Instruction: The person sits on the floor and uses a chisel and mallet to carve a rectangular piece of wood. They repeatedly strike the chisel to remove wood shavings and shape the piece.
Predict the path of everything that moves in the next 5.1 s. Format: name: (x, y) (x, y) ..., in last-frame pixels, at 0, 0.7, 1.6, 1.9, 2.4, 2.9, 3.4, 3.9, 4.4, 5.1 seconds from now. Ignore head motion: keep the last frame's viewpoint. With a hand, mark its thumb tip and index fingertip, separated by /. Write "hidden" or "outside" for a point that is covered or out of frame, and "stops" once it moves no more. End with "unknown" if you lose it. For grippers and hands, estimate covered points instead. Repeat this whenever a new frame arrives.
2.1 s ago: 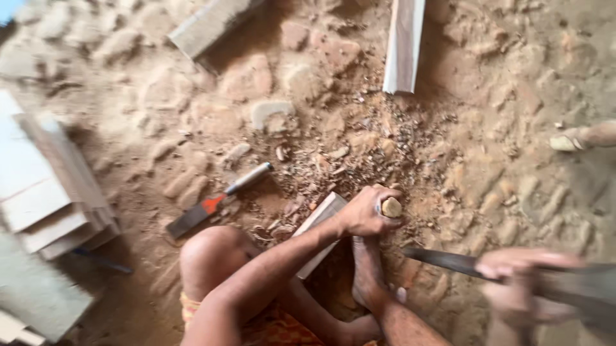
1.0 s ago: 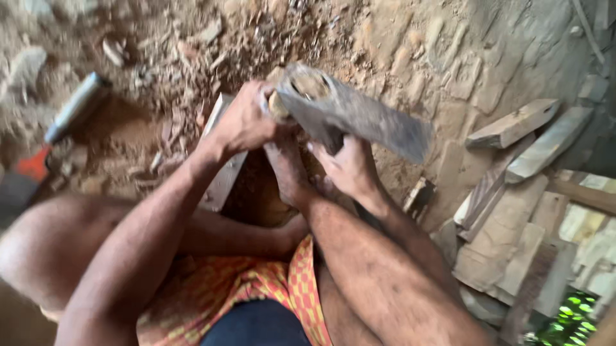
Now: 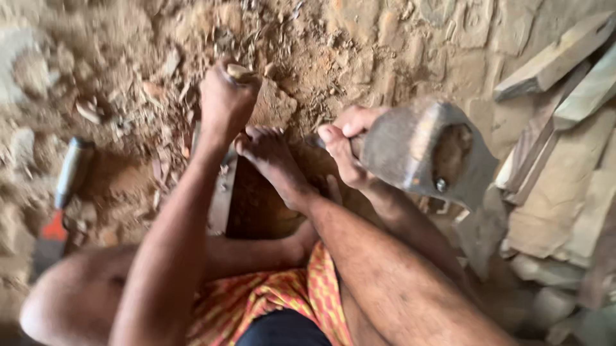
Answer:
narrow chisel with round wooden handle: (237, 77) (111, 229) (135, 185) (151, 166) (148, 172) (150, 165) (145, 170) (153, 171) (142, 162) (163, 138)
iron adze hammer with dark handle: (409, 154) (380, 185) (390, 183) (386, 135) (381, 139) (372, 138) (376, 139) (372, 142) (370, 142) (413, 176)
left hand: (253, 67)/(251, 65) (185, 180)/(181, 149) (222, 155)/(201, 135) (220, 153)/(207, 111) (226, 151)/(210, 113) (221, 145)/(206, 108) (233, 140)/(206, 111) (233, 133)/(206, 112) (191, 128)/(176, 89) (203, 136)/(194, 131)
right hand: (336, 136)/(356, 134) (245, 142)/(240, 137) (301, 152)/(312, 141) (323, 130)/(339, 125) (321, 128)/(337, 124) (312, 128)/(331, 123) (317, 132)/(333, 127) (313, 131)/(331, 128) (311, 130)/(326, 128) (335, 156)/(356, 150)

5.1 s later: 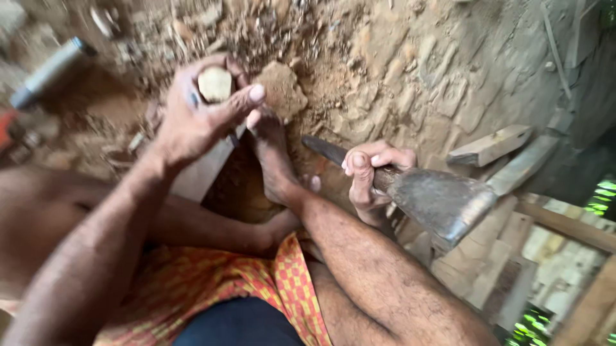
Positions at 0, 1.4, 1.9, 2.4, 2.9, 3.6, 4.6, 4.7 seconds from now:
narrow chisel with round wooden handle: (216, 86) (211, 88) (223, 119) (227, 119) (230, 120) (253, 125) (238, 128) (238, 128)
iron adze hammer with dark handle: (424, 192) (431, 193) (422, 183) (285, 144) (415, 152) (340, 134) (349, 154) (364, 155)
left hand: (259, 100)/(244, 93) (247, 88)/(235, 95) (256, 119)/(244, 119) (251, 152)/(254, 116) (256, 137)/(252, 129) (277, 144)/(284, 122) (257, 140)/(255, 130) (258, 139)/(252, 135)
right hand: (360, 159)/(380, 160) (246, 116)/(246, 101) (256, 118)/(240, 113) (288, 128)/(287, 107) (318, 158)/(333, 112) (310, 148)/(317, 111) (297, 137)/(304, 128) (307, 137)/(315, 133)

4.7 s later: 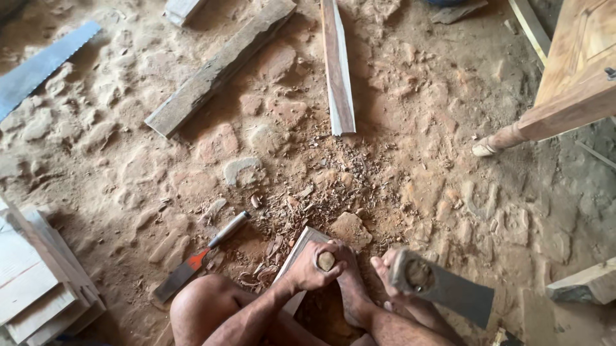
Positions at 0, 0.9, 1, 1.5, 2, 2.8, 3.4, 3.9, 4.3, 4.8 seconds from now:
iron adze hammer with dark handle: (428, 281) (439, 265) (440, 266) (442, 267) (438, 272) (448, 280) (456, 286) (442, 275) (438, 272) (432, 269)
left hand: (340, 268)/(335, 266) (336, 267)/(350, 254) (335, 268)/(350, 256) (337, 269)/(351, 258) (340, 267)/(348, 256) (353, 266)/(346, 262) (356, 268)/(345, 265) (352, 264)/(345, 262) (348, 260)/(335, 263) (346, 257)/(344, 255)
right hand: (377, 267)/(383, 263) (396, 258)/(403, 259) (396, 258)/(404, 258) (396, 257)/(404, 259) (394, 260)/(403, 262) (397, 262)/(407, 265) (400, 267)/(411, 265) (393, 262)/(403, 262) (392, 259)/(398, 262) (388, 255)/(391, 256)

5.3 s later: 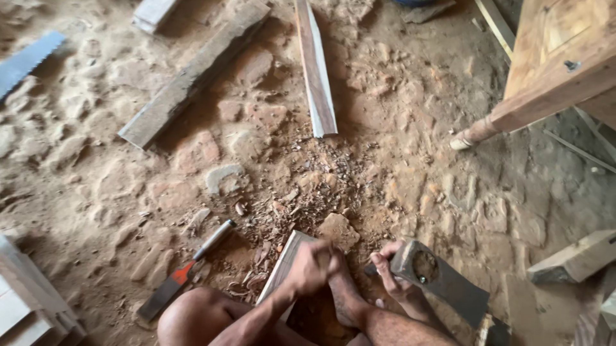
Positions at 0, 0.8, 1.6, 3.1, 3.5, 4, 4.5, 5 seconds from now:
narrow chisel with round wooden handle: (322, 258) (278, 246) (294, 240) (318, 258) (323, 260) (335, 259) (331, 256) (318, 239)
iron adze hammer with dark handle: (421, 267) (460, 303) (468, 285) (384, 254) (380, 252) (537, 238) (384, 260) (440, 263)
left hand: (329, 265)/(331, 256) (301, 239)/(293, 247) (316, 233)/(307, 242) (341, 267)/(334, 259) (337, 259)/(340, 248) (354, 269)/(347, 264) (345, 264)/(345, 254) (339, 244)/(330, 245)
right hand: (376, 253)/(382, 256) (323, 251)/(323, 249) (322, 247)/(322, 244) (339, 268)/(344, 249) (346, 270)/(346, 251) (351, 267)/(350, 253) (364, 264)/(365, 258) (390, 251)/(402, 249)

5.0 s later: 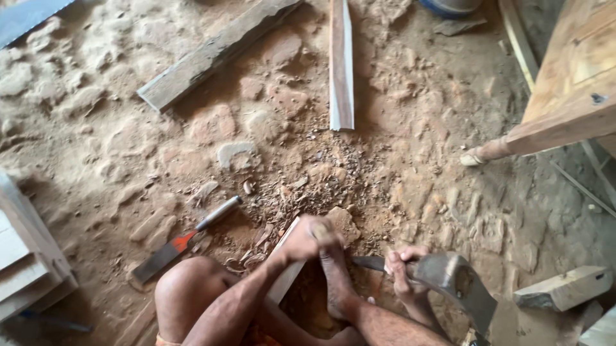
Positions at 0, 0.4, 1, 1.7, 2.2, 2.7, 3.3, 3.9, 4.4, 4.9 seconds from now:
narrow chisel with round wooden handle: (321, 233) (287, 235) (248, 236) stops
iron adze hammer with dark handle: (441, 274) (432, 275) (428, 270) (428, 271) (428, 268) (428, 268) (430, 268) (430, 267) (429, 266) (440, 266)
left hand: (342, 241)/(332, 240) (335, 266)/(344, 256) (306, 253)/(308, 221) (302, 244)/(308, 217) (300, 241)/(309, 215) (301, 247)/(307, 214) (297, 243)/(309, 216) (303, 246)/(316, 217) (294, 238)/(313, 219) (304, 233)/(315, 213)
right hand: (392, 255)/(404, 255) (382, 254)/(393, 254) (378, 251)/(389, 253) (379, 251)/(388, 254) (379, 251)/(388, 253) (379, 252)/(387, 253) (379, 252)/(387, 253) (380, 251)/(388, 251) (380, 250)/(388, 252) (386, 248)/(398, 247)

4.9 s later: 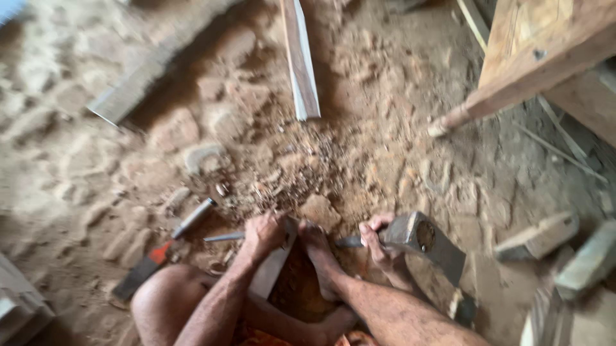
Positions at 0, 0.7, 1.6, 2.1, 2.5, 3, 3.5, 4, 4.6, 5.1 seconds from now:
narrow chisel with round wooden handle: (233, 236) (297, 221) hidden hidden (309, 220) (304, 207) (305, 218) (305, 230) (311, 201) (311, 205)
iron adze hammer with dark handle: (414, 235) (432, 269) (357, 265) (353, 232) (408, 224) (388, 242) (403, 257) (440, 252) (395, 195) (416, 198)
left hand: (284, 226)/(293, 205) (325, 225)/(312, 226) (307, 252)/(307, 236) (319, 228)/(320, 216) (311, 230)/(317, 218) (312, 213)/(305, 222) (316, 219)/(312, 216) (324, 225)/(318, 225) (326, 204)/(321, 205) (324, 210)/(320, 216)
right hand: (363, 226)/(373, 224) (383, 255)/(396, 250) (316, 249)/(317, 239) (338, 249)/(344, 229) (356, 231)/(358, 229) (346, 240)/(349, 234) (334, 237)/(334, 230) (301, 245)/(301, 239) (322, 238)/(321, 229) (301, 228)/(304, 239)

